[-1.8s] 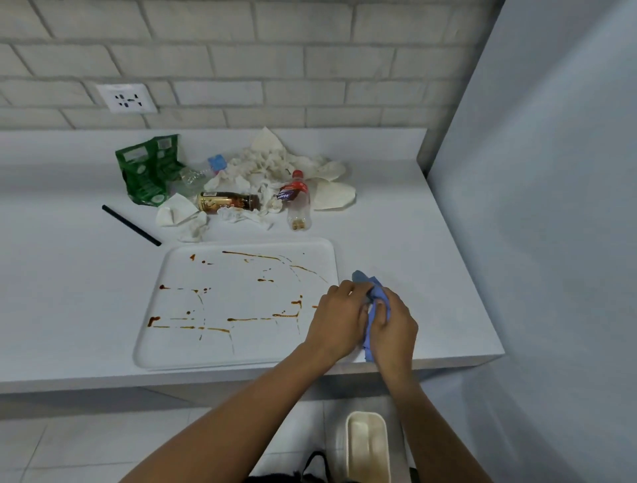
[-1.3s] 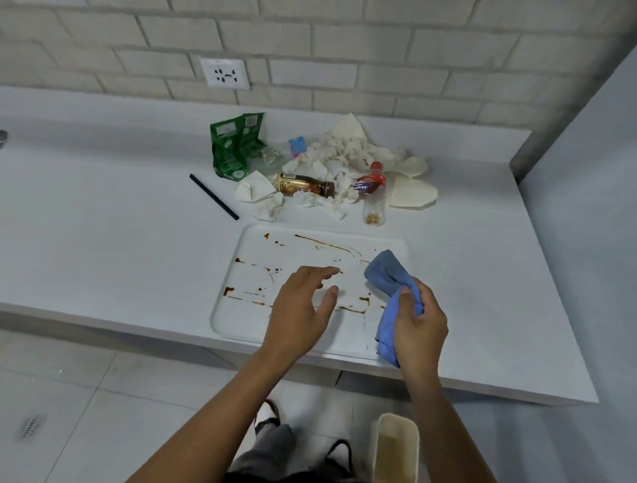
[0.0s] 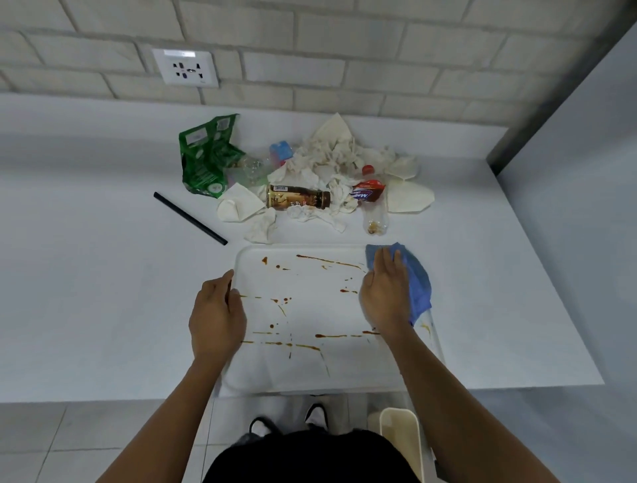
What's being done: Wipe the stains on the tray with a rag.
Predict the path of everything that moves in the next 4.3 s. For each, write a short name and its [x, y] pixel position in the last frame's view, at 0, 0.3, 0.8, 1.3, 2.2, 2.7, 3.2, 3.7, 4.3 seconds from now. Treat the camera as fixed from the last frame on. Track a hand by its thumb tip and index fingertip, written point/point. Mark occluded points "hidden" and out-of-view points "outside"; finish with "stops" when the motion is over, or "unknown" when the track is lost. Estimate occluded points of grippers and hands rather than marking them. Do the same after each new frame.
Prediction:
blue rag: [404, 281] [383, 294] [368, 274] [363, 283] [331, 282] [290, 274] [295, 278] [285, 299] [286, 299]
left hand: [229, 293]/[230, 274] [227, 293]/[228, 274] [227, 294]/[227, 274] [232, 295]/[229, 272] [231, 289]/[228, 271] [229, 297]/[229, 271] [230, 303]/[228, 271] [246, 303]/[230, 278] [230, 273]/[232, 266]
right hand: [370, 277]/[382, 257] [359, 306]/[354, 282] [340, 283]/[340, 253] [340, 299]/[336, 266] [312, 295]/[302, 270] [263, 283]/[261, 252] [274, 285]/[264, 263] [265, 320]/[248, 299] [263, 317]/[248, 296]

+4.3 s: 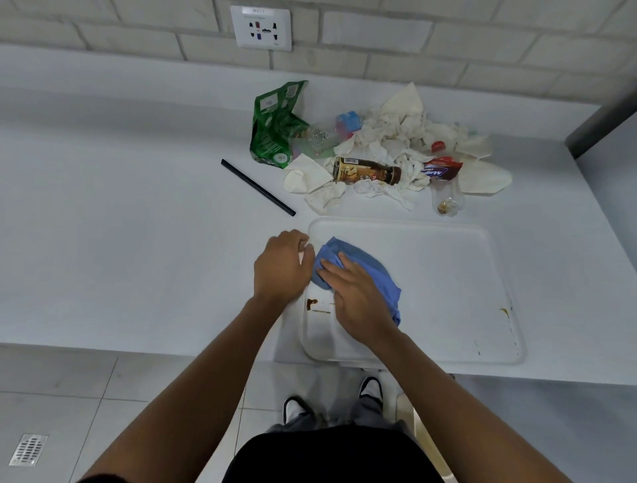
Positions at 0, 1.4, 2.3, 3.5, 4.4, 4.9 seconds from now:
blue rag: [360, 274] [359, 312] [369, 326] [481, 275] [495, 332] [481, 315]
white tray: [408, 290] [406, 294] [402, 295] [395, 293] stops
left hand: [304, 243]/[303, 237] [303, 247]/[308, 230] [301, 249]/[304, 225] [345, 291]/[327, 256] stops
right hand: [337, 289]/[321, 268] [343, 327]/[318, 311] [347, 351]/[324, 346] [475, 273]/[457, 244] [472, 333]/[490, 305] [460, 320]/[461, 290]

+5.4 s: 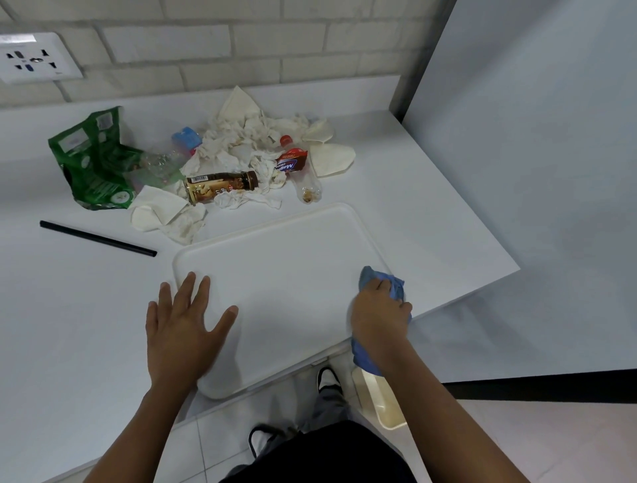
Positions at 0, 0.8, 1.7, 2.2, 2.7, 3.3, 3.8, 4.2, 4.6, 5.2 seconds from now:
blue rag: [382, 311] [364, 287] [308, 266] [278, 256] [219, 274] [259, 342] [306, 310] [339, 288] [324, 300] [348, 250]
white tray: [286, 295] [284, 293] [292, 288] [297, 286] [295, 285] [299, 288] [297, 289] [294, 293] stops
right hand: [370, 307]/[376, 293] [362, 286]/[347, 264] unknown

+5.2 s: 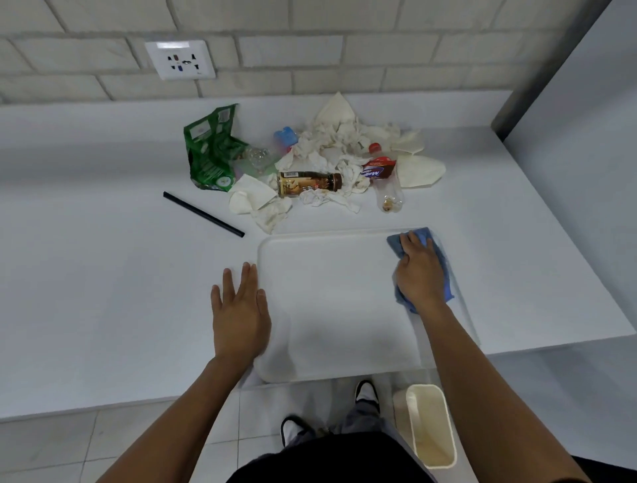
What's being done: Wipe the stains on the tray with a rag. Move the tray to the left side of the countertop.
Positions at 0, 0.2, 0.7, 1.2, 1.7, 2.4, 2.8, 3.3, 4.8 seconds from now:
blue rag: [421, 267] [386, 273] [400, 267] [324, 282] [296, 266] [334, 315] [466, 279] [521, 284] [518, 294]
white tray: [360, 303] [364, 301] [364, 303] [368, 305] [367, 304] [362, 302] [353, 304] [367, 301] [261, 305]
left hand: [256, 292]/[248, 269] [256, 292]/[247, 268] [257, 290]/[251, 266] [257, 288]/[249, 266] [256, 288]/[250, 265] [255, 290]/[251, 269] [262, 290]/[252, 269] [299, 282]/[274, 274] [129, 345]/[132, 330]
right hand: [409, 258]/[406, 239] [367, 265]/[359, 239] [386, 267]/[386, 241] [312, 288]/[293, 263] [263, 270]/[268, 238] [326, 335]/[306, 310] [466, 273]/[453, 250] [512, 279]/[505, 254] [356, 257]/[347, 236]

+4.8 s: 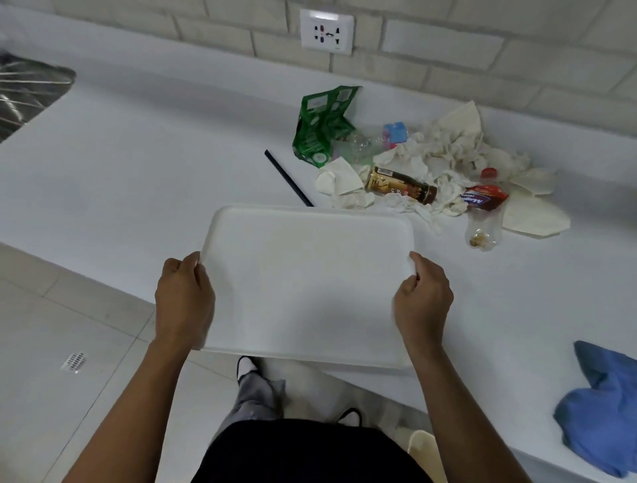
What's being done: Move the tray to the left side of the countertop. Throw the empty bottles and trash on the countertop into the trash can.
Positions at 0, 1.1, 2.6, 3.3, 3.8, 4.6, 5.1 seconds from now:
white tray: [307, 284] [183, 184] [187, 114] [196, 116] stops
small brown bottle with gold label: [400, 186] [400, 186] [400, 186] [400, 186] [400, 185] [411, 148] [482, 274]
empty Coca-Cola bottle: [486, 212] [486, 212] [486, 212] [486, 212] [486, 212] [528, 201] [528, 306]
left hand: [192, 268]/[199, 257] [101, 157]/[110, 149] [153, 89]/[138, 75] [329, 224]/[337, 221] [416, 202]/[422, 182] [422, 162]/[411, 143] [497, 302]/[504, 255]
right hand: [417, 279]/[416, 254] [254, 199]/[254, 177] [249, 113]/[255, 107] [346, 218]/[348, 213] [452, 217]/[453, 205] [501, 225]/[541, 225] [481, 338]/[547, 347]

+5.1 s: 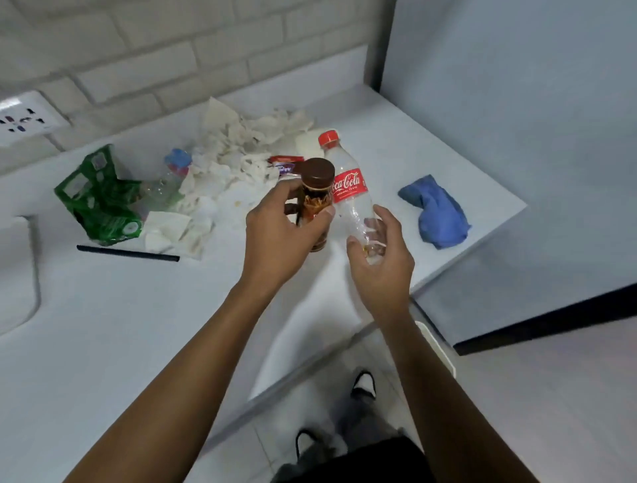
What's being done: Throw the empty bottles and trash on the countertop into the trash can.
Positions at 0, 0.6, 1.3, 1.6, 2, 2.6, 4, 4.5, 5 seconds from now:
small brown bottle with gold label: [315, 201] [457, 332] [426, 343] [422, 347] hidden hidden hidden hidden hidden
empty Coca-Cola bottle: [351, 195] [492, 346] [454, 369] [447, 354] [447, 354] hidden hidden hidden hidden
clear water bottle with blue and pink label: [164, 179] [164, 179] [164, 179] [164, 179] [164, 179] [164, 179] [164, 179] [169, 176] [161, 150]
left hand: [331, 208]/[310, 178] [491, 353]/[474, 326] [447, 348]/[430, 341] [433, 344]/[426, 347] [436, 348]/[434, 348] [437, 287]/[444, 301] [182, 223]/[175, 215] [177, 184]/[149, 164] [170, 160]/[151, 155]
right hand: [348, 237]/[378, 208] [485, 376]/[504, 363] [454, 370]/[458, 374] [453, 379]/[453, 380] [447, 362]/[443, 362] [448, 296]/[444, 302] [247, 192]/[242, 193] [200, 162]/[198, 164] [175, 144]/[186, 142]

